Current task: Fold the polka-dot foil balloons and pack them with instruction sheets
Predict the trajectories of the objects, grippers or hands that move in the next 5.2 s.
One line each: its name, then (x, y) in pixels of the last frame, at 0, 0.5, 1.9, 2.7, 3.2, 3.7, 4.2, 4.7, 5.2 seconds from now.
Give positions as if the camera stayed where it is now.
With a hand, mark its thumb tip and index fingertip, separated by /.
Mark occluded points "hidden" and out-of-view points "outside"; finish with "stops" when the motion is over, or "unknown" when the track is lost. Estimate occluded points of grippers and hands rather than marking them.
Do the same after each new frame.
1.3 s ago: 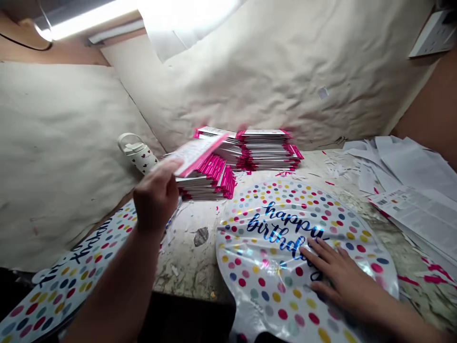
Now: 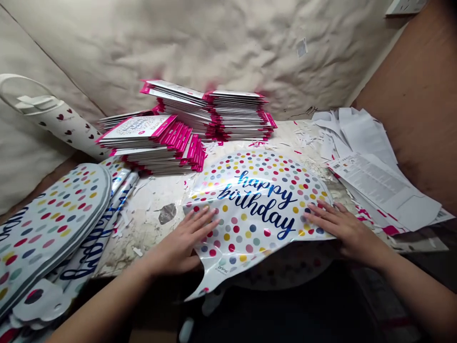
polka-dot birthday foil balloon: (257, 210) (254, 177) (261, 190) (248, 187) (255, 187) (254, 181) (251, 197) (249, 213) (286, 185)
left hand: (203, 252)/(222, 231) (204, 190)/(200, 195) (239, 222)/(236, 202) (260, 244)/(261, 234) (202, 220)/(212, 209) (220, 226)/(220, 212) (209, 199)/(211, 200) (216, 207)/(219, 207) (278, 215)/(277, 197)
right hand: (334, 237)/(305, 219) (309, 179)/(314, 187) (318, 210)/(327, 197) (215, 211)/(207, 209) (235, 220)/(217, 208) (237, 191)/(233, 191) (277, 212)/(265, 208) (273, 241)/(256, 231) (316, 182)/(316, 182)

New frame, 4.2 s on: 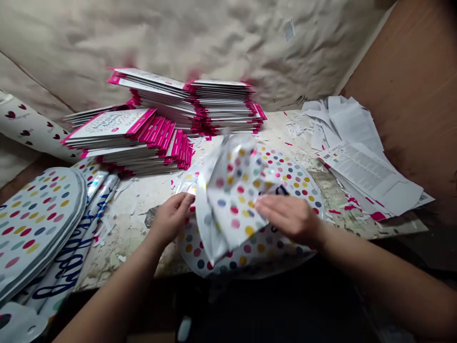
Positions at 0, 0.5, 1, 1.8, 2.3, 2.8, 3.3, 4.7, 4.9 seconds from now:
polka-dot birthday foil balloon: (239, 195) (237, 211) (274, 180) (229, 206) (220, 209) (212, 211) (210, 209) (236, 212) (232, 214)
left hand: (196, 199)/(200, 199) (204, 208)/(207, 207) (269, 211)/(269, 191) (251, 238)/(253, 227) (204, 264)/(209, 246) (183, 264)/(193, 252) (172, 263)/(176, 252) (207, 221)/(209, 200) (244, 253)/(240, 221)
right hand: (268, 209)/(255, 205) (265, 236)/(248, 228) (307, 174)/(307, 175) (236, 217)/(225, 204) (212, 241)/(207, 226) (211, 256)/(200, 233) (210, 249)/(198, 244) (265, 194)/(273, 204) (265, 200)/(266, 193)

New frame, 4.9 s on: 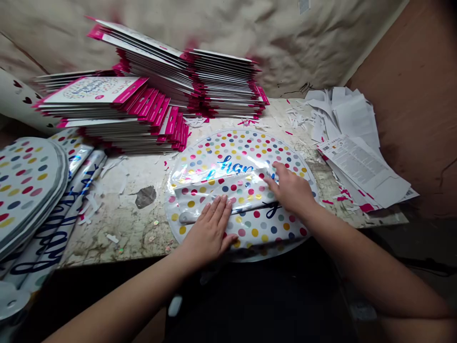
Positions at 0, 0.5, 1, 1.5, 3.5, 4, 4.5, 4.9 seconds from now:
polka-dot birthday foil balloon: (227, 198) (235, 200) (257, 235) (250, 191) (318, 293) (278, 205) (317, 176) (312, 189)
white and pink card sleeve: (363, 170) (363, 170) (363, 170) (363, 170) hidden (246, 215) (263, 205) (262, 213)
left hand: (238, 236)/(235, 205) (232, 217)/(237, 196) (239, 228)/(250, 221) (247, 187)/(240, 197) (267, 289)/(310, 295) (257, 196)/(252, 194) (278, 190)/(278, 187) (288, 197)/(287, 192)
right hand: (262, 186)/(263, 180) (269, 227)/(259, 214) (272, 226)/(264, 222) (261, 191)/(261, 176) unknown

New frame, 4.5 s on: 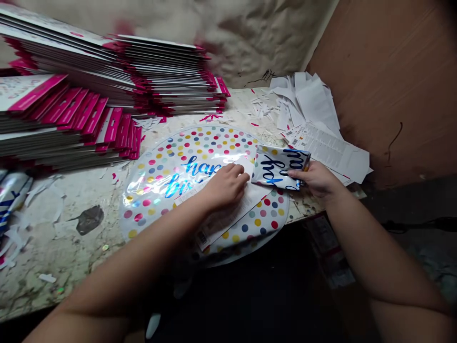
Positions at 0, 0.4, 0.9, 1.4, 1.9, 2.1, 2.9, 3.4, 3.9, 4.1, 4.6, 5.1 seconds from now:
polka-dot birthday foil balloon: (280, 168) (274, 183) hidden hidden hidden hidden hidden hidden hidden hidden hidden hidden
white and pink card sleeve: (228, 208) (225, 217) (238, 216) (221, 194) (216, 199) (235, 226) (228, 222) (229, 222) (207, 192) (182, 196) (203, 208) (207, 203)
left hand: (241, 189)/(244, 185) (251, 196)/(251, 190) (253, 194)/(254, 190) (227, 181)/(228, 178) (209, 201)/(193, 160) (210, 206)/(214, 204) (219, 216)/(221, 235) (217, 213)/(221, 232) (186, 217)/(201, 223) (193, 271)/(209, 282) (204, 258)/(212, 241) (176, 233)/(187, 224)
right hand: (286, 174)/(287, 165) (280, 186)/(276, 179) (261, 184)/(266, 182) (258, 177)/(253, 152) (242, 189)/(242, 173) (252, 157)/(249, 172) (227, 206)/(222, 209) (231, 205)/(229, 209) (283, 203)/(286, 207) (306, 205)/(305, 207) (230, 248)/(219, 235) (232, 244)/(216, 234)

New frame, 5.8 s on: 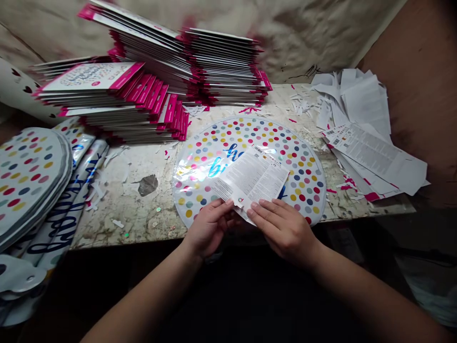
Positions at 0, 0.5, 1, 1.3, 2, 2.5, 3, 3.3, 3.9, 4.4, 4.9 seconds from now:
white and pink card sleeve: (251, 181) (246, 179) (277, 151) (80, 75) (89, 76) stops
polka-dot birthday foil balloon: (232, 160) (232, 160) (232, 160) (232, 160) (252, 169) (252, 163) (255, 162) (256, 160) (260, 157) (251, 171) (254, 161)
left hand: (235, 201)/(238, 202) (231, 196)/(227, 192) (195, 185)/(206, 165) (17, 93)/(43, 76) (226, 169)/(224, 152) (242, 223)/(237, 222) (190, 198)/(191, 196) (231, 211)/(230, 195) (192, 195)/(197, 183) (206, 211)/(217, 205) (192, 177)/(196, 181)
right hand: (261, 228)/(248, 213) (284, 220)/(289, 226) (287, 163)/(283, 151) (279, 178)/(275, 166) (297, 228)/(281, 221) (283, 220)/(283, 215) (266, 193)/(266, 199) (264, 202)/(266, 201) (262, 181)/(264, 189) (309, 212)/(295, 192) (320, 172)/(310, 174)

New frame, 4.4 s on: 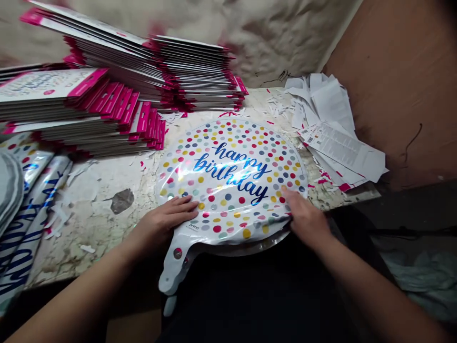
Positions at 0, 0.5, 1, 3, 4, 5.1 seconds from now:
polka-dot birthday foil balloon: (232, 176) (234, 165) (225, 154) (208, 158) (215, 156) (229, 158)
left hand: (189, 221)/(202, 214) (171, 188)/(177, 191) (214, 195)/(210, 176) unknown
right hand: (292, 210)/(277, 191) (298, 170)/(290, 172) (281, 148)/(287, 157) (203, 191)/(192, 183) (214, 179)/(214, 162) (195, 179)/(191, 173)

